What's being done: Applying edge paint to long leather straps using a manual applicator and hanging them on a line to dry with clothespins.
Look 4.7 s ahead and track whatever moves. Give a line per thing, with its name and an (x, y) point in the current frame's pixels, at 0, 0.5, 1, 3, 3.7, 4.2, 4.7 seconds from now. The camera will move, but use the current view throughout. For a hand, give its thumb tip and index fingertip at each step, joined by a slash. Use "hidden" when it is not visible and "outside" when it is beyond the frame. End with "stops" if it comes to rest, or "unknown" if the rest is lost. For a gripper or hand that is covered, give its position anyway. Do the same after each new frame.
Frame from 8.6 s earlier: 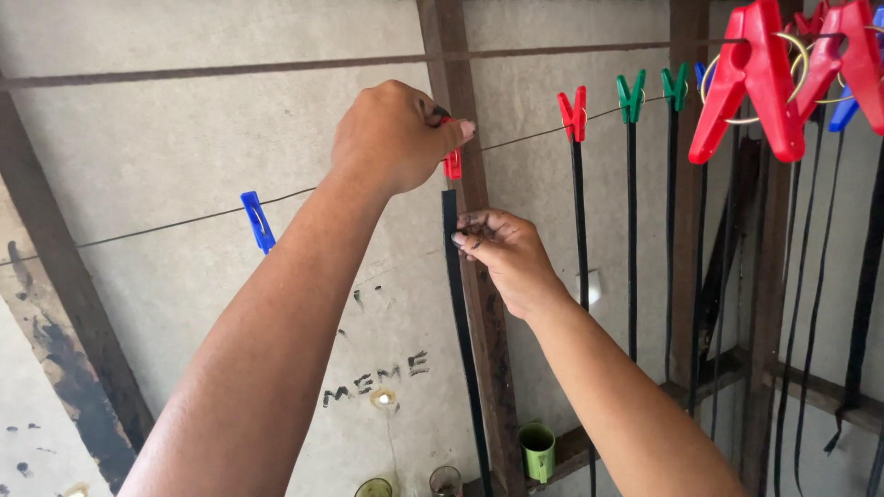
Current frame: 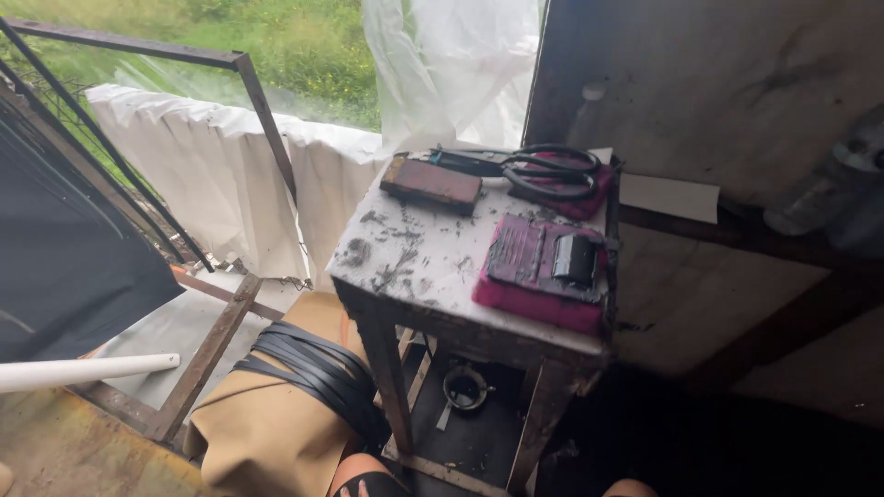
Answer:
long black leather strap: hidden hidden hidden (365, 434) outside (582, 495) (546, 403)

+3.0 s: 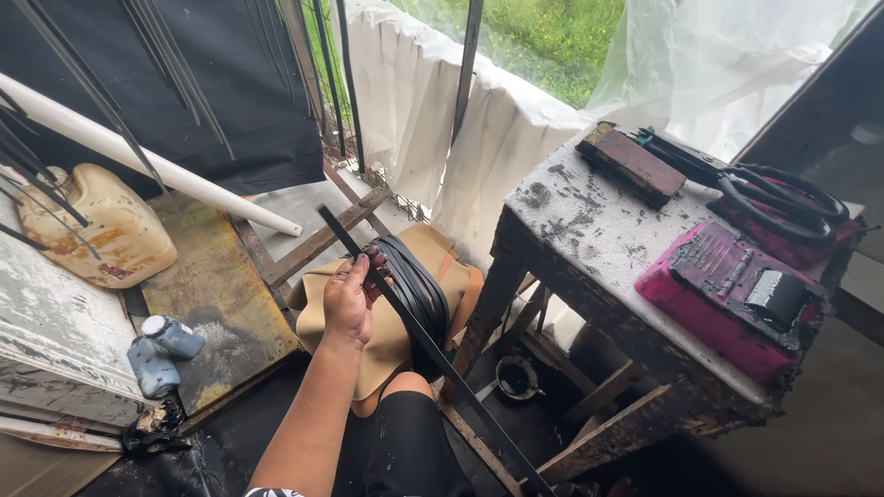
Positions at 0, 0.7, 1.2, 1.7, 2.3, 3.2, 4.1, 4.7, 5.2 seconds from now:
long black leather strap: (439, 359) (367, 398) outside (660, 412) (581, 266) (530, 132) (618, 208) (684, 260) (545, 178)
left hand: (363, 257)/(374, 250) (298, 300)/(253, 290) outside/(642, 488) (605, 398)/(619, 390) (507, 255)/(524, 244) (498, 124)/(501, 113) (579, 179)/(565, 181) (667, 243)/(654, 245) (740, 292)/(726, 282)

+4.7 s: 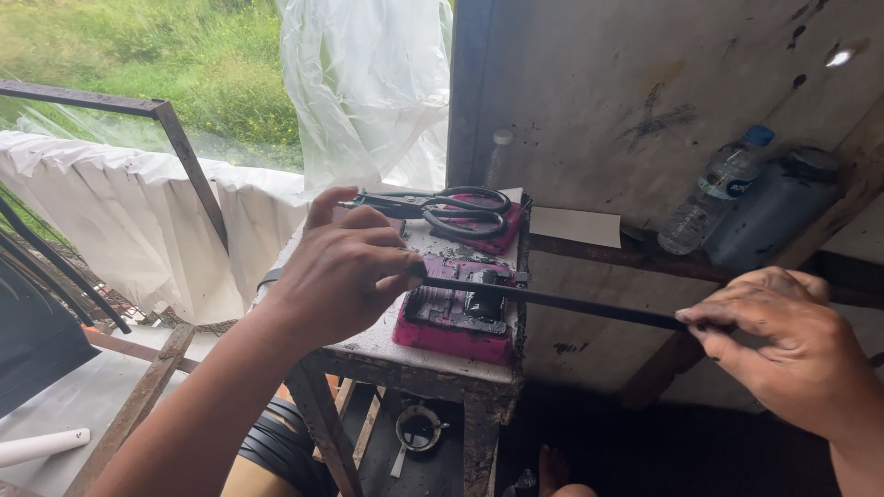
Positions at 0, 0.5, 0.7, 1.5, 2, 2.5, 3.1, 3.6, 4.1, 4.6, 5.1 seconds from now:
long black leather strap: (442, 283) (302, 269) (302, 265) (431, 270) (336, 260) (396, 273) (494, 290) (533, 289) (572, 313) (516, 276) (421, 260)
left hand: (419, 279)/(413, 285) (486, 290)/(475, 286) (496, 282)/(488, 276) (402, 273)/(419, 255) (303, 260)/(305, 245) (372, 269)/(365, 274) (468, 287)/(462, 284) (498, 282)/(495, 277) (557, 303)/(550, 302) (491, 272)/(491, 252) (322, 249)/(329, 235)
right hand: (697, 332)/(688, 322) (762, 345)/(752, 334) (764, 340)/(754, 322) (548, 294)/(522, 280) (515, 292)/(493, 282) (587, 305)/(563, 295) (694, 337)/(674, 319) (712, 323)/(672, 316) (650, 305)/(616, 301) (583, 290)/(563, 277) (539, 276)/(519, 265)

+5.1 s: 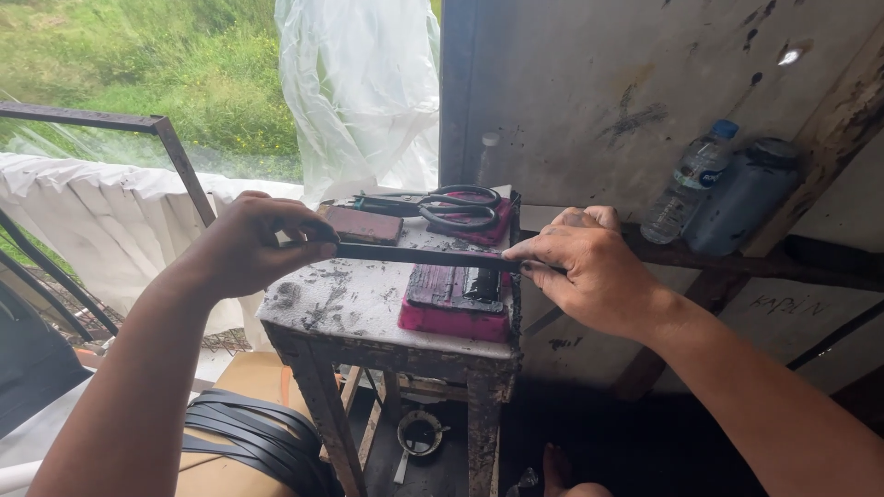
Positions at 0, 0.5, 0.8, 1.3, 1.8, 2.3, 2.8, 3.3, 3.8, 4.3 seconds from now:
long black leather strap: (421, 257) (425, 265) (471, 273) (564, 289) (593, 292) (611, 290) (541, 272) (493, 264) (497, 271) (587, 286)
left hand: (328, 250)/(335, 237) (341, 256)/(344, 248) (388, 264)/(383, 267) (468, 276)/(462, 277) (504, 269)/(497, 263) (530, 269)/(521, 259) (461, 263)/(464, 248) (353, 253)/(359, 247) (365, 262)/(363, 260) (450, 271)/(444, 271)
right hand: (531, 266)/(513, 258) (537, 272)/(518, 268) (581, 288)/(560, 277) (674, 314)/(653, 295) (697, 309)/(669, 300) (644, 269)/(607, 276) (570, 274)/(552, 266) (536, 268)/(517, 262) (543, 272)/(521, 269) (628, 295)/(604, 284)

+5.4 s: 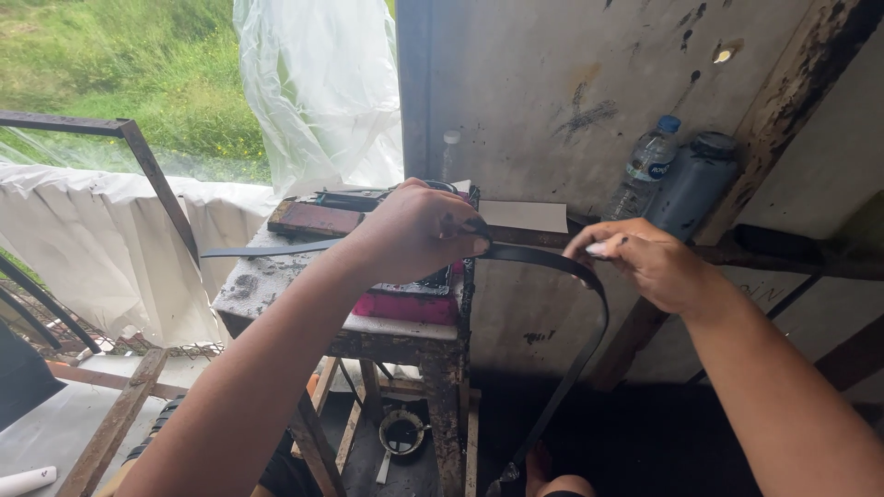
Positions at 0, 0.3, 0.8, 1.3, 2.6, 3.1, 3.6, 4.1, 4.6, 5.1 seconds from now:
long black leather strap: (602, 306) (592, 307) (555, 316) (522, 321) (663, 341) (672, 330) (630, 335) (605, 334) (583, 333) (580, 326)
left hand: (481, 242)/(478, 237) (474, 250)/(470, 242) (305, 240)/(312, 226) (263, 248)/(264, 239) (412, 256)/(411, 262) (441, 251)/(431, 254) (443, 238)/(416, 257) (454, 242)/(450, 240) (472, 245)/(465, 240) (425, 247)/(424, 238)
right hand: (601, 250)/(571, 264) (544, 259)/(524, 251) (519, 260)/(501, 249) (484, 262)/(462, 253) (639, 283)/(616, 268) (651, 294)/(634, 282) (626, 311)/(612, 311) (600, 283)/(576, 298) (566, 263)/(537, 275) (544, 263)/(535, 269)

